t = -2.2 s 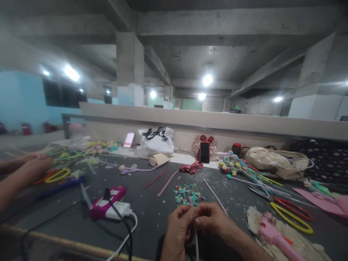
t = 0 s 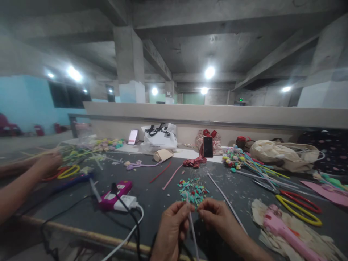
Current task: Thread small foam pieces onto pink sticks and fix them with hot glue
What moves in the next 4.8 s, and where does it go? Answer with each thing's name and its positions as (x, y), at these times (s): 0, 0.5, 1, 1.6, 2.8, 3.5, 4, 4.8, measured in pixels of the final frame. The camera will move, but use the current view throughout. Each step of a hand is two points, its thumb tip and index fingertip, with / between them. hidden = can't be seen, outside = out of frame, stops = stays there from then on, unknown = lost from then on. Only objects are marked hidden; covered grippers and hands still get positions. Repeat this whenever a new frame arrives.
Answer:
pale pink stick: (194, 233) (196, 230) (198, 231) (198, 234) (188, 230) (177, 232) (171, 230) (172, 230)
left hand: (191, 206)/(193, 213) (196, 210)/(198, 224) (198, 213)/(200, 228) (201, 217)/(201, 228) (189, 208)/(190, 214) (183, 207)/(185, 213) (178, 207)/(178, 212) (179, 208)/(178, 210)
right hand: (199, 214)/(199, 217) (203, 207)/(199, 201) (206, 209)/(205, 207) (206, 210)/(207, 215) (212, 197)/(209, 203) (227, 208)/(221, 204) (201, 201)/(199, 203) (222, 144)/(223, 147)

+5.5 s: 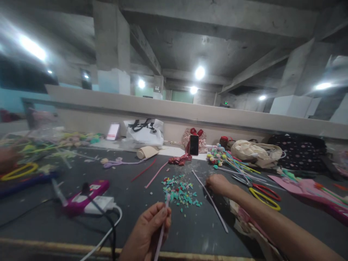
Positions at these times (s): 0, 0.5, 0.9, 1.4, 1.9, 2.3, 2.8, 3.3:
pale pink stick: (162, 228) (165, 233) (166, 233) (173, 236) (171, 239) (173, 231) stops
left hand: (171, 211)/(168, 213) (173, 211)/(173, 218) (174, 209)/(174, 217) (180, 213)/(178, 221) (180, 214)/(178, 223) (178, 209)/(177, 219) (182, 211)/(178, 218) (182, 212)/(178, 218)
right hand: (208, 188)/(207, 185) (199, 174)/(195, 175) (202, 173)/(197, 173) (201, 207)/(197, 210) (190, 206)/(187, 218) (226, 215)/(223, 220) (236, 237)/(233, 240) (233, 237)/(224, 227)

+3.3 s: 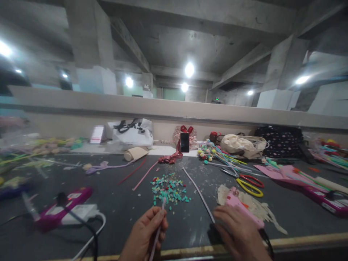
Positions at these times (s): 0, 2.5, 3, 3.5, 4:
pale pink stick: (158, 231) (151, 226) (223, 215) (228, 221) (226, 209)
pink hot glue gun: (241, 207) (256, 188) (259, 198) (274, 183) (285, 185)
beige cloth: (249, 206) (239, 208) (240, 220) (247, 215) (247, 215)
left hand: (167, 212)/(163, 219) (162, 200)/(161, 207) (224, 183)/(225, 186) (234, 193)/(230, 197) (223, 178)/(223, 181)
right hand: (219, 229)/(210, 220) (251, 196)/(248, 191) (251, 206)/(249, 208) (264, 187)/(266, 197) (279, 195)/(275, 203)

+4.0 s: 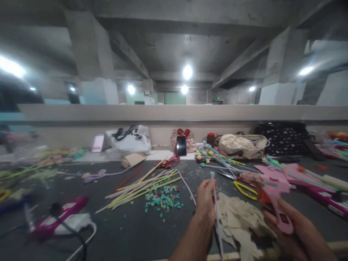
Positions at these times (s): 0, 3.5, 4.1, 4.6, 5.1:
pale pink stick: (217, 215) (152, 242) (152, 242) (142, 241) (144, 242)
pink hot glue gun: (272, 190) hidden (189, 230) (210, 209) hidden
left hand: (214, 182)/(215, 185) (156, 222)/(159, 230) (156, 220)/(158, 230) (146, 213)/(149, 224) (149, 214)/(151, 224)

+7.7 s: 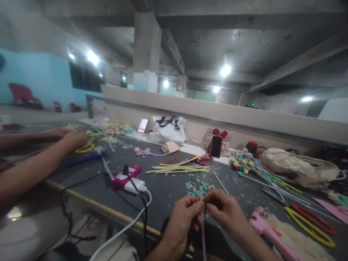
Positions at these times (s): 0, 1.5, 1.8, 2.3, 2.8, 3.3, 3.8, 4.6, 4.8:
pale pink stick: (203, 225) (206, 230) (204, 231) (205, 235) (205, 234) (206, 233) (207, 234) (205, 242) (204, 243)
left hand: (206, 203)/(204, 210) (206, 204)/(207, 216) (207, 206)/(207, 220) (210, 210)/(209, 226) (207, 207)/(207, 222) (210, 213)/(209, 225) (209, 213)/(209, 226) (213, 224)/(216, 233) (214, 225)/(216, 234)
right hand: (209, 207)/(204, 207) (207, 206)/(209, 210) (213, 209)/(215, 212) (218, 207)/(221, 212) (210, 210)/(212, 215) (212, 213)/(215, 221) (213, 216)/(215, 222) (230, 215)/(226, 219) (230, 216)/(226, 221)

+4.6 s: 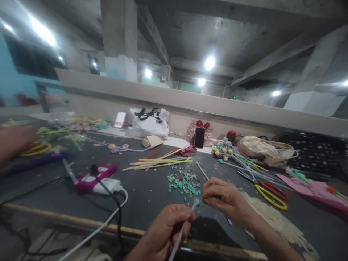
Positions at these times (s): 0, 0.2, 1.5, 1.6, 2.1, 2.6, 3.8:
small teal foam piece: hidden (199, 203) (196, 200) (197, 200) (197, 200) (197, 200) (194, 197)
right hand: (206, 202)/(203, 206) (206, 203)/(203, 208) (207, 197)/(197, 194) (205, 194)/(197, 191) (204, 205)/(195, 196) (203, 204)/(193, 195) (209, 187)/(207, 191)

